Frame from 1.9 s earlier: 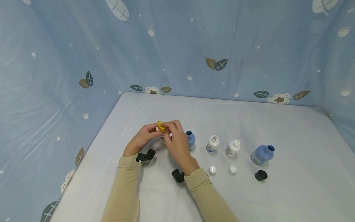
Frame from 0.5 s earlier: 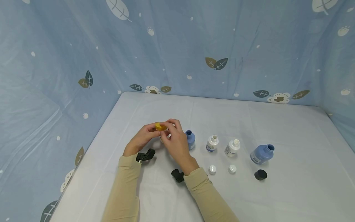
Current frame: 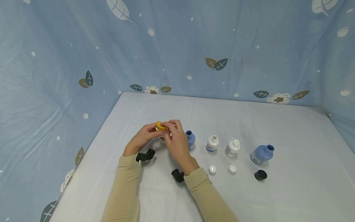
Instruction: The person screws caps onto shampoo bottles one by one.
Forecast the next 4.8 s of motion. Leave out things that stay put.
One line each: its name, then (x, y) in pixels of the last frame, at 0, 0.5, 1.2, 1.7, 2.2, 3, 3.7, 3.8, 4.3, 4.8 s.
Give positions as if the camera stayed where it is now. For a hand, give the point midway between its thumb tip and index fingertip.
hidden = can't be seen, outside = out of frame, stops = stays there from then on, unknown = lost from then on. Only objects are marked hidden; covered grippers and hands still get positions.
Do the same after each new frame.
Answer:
left hand: (162, 131) (161, 131) (161, 132) (161, 131) (162, 131) (162, 130) (162, 131) (162, 131) (161, 127) (150, 111)
right hand: (162, 128) (161, 128) (160, 126) (159, 127) (159, 127) (161, 127) (162, 127) (162, 127) (164, 122) (177, 114)

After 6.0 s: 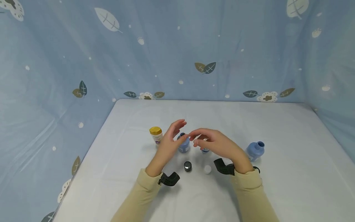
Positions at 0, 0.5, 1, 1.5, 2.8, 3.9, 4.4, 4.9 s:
black bottle cap: (187, 166) (187, 166) (187, 167) (185, 164) (185, 158) (184, 133) stops
left hand: (184, 127) (185, 135) (187, 139) (187, 139) (187, 137) (185, 137) (186, 138) (186, 140)
right hand: (190, 140) (187, 156) (183, 167) (184, 170) (181, 164) (180, 133) (181, 134) (182, 136)

